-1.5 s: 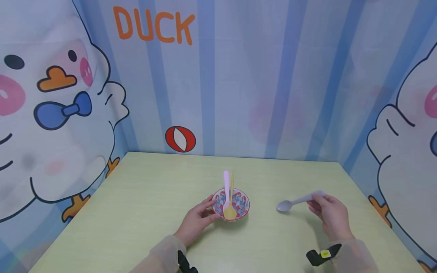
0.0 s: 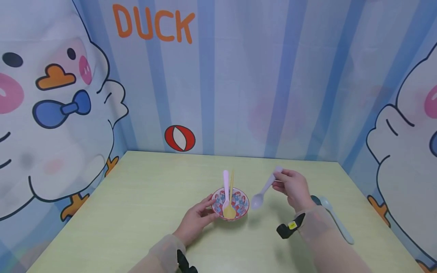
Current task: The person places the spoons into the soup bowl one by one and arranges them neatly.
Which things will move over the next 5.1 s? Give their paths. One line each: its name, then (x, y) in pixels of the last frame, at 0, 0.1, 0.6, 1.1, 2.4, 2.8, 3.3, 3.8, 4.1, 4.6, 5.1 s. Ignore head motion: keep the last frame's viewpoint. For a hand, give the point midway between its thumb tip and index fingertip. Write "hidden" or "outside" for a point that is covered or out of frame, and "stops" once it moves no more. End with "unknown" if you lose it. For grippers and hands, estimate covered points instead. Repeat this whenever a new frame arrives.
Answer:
lavender plastic spoon: (266, 188) (264, 187) (250, 188) (243, 190) (236, 195) stops
right hand: (271, 168) (268, 168) (255, 169) (247, 171) (239, 174) (238, 175) (237, 177) (238, 176) (242, 175) (250, 178) (258, 183)

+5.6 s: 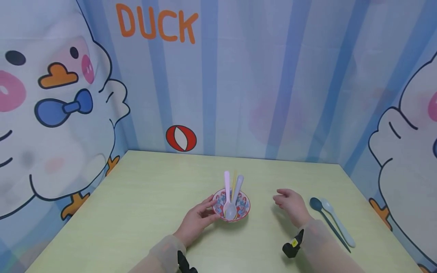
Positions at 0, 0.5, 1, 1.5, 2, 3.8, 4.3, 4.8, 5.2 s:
dark teal long-handled spoon: (329, 222) (329, 222) (329, 222) (329, 222) (329, 222) (323, 223) (321, 222) (319, 221) (318, 216)
right hand: (271, 189) (285, 194) (301, 200) (316, 207) (323, 216) (320, 226) unknown

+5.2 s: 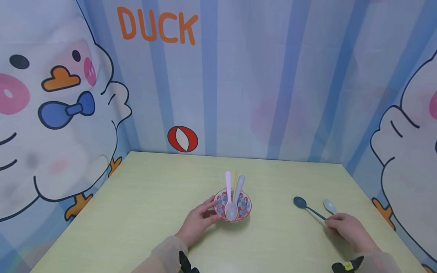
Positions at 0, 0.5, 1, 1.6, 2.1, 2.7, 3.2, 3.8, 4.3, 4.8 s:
dark teal long-handled spoon: (320, 215) (321, 212) (320, 209) (319, 207) (315, 203) (305, 197) (288, 190) (275, 186) (263, 185) (254, 186)
right hand: (317, 215) (320, 209) (319, 205) (323, 199) (322, 194) (312, 181) (294, 172) (279, 169) (269, 167) (259, 168)

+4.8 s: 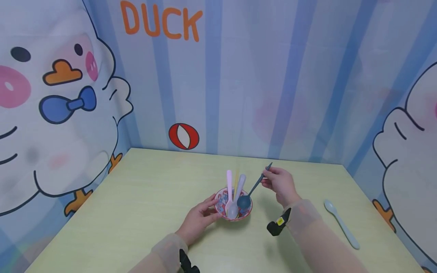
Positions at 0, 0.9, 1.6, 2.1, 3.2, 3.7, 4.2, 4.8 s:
dark teal long-handled spoon: (255, 186) (243, 192) (241, 195) stops
right hand: (260, 167) (247, 173) (246, 175) (244, 175) (243, 176) (251, 177) (262, 180) (282, 186)

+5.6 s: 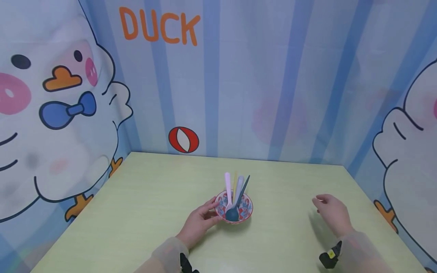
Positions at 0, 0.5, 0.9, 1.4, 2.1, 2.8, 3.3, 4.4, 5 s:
light blue plastic spoon: (337, 221) (337, 221) (337, 221) (337, 221) (347, 227) (347, 227) (345, 224) (337, 213) (336, 219)
right hand: (307, 193) (320, 198) (331, 206) (336, 217) (339, 229) (337, 231) (336, 229) (331, 213) (330, 206)

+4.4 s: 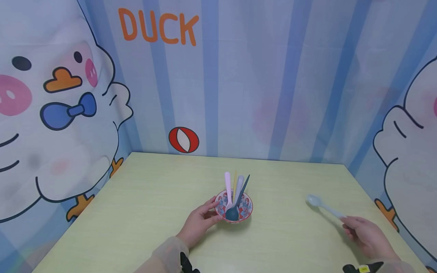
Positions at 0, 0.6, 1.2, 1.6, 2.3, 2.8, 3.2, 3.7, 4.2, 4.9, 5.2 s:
light blue plastic spoon: (331, 211) (327, 215) (328, 213) (327, 211) (324, 208) (321, 205) (317, 203) (309, 199) (300, 195) (288, 192) (284, 191)
right hand: (332, 212) (330, 205) (330, 202) (329, 199) (325, 196) (322, 194) (318, 191) (311, 186) (303, 182) (292, 179) (289, 178)

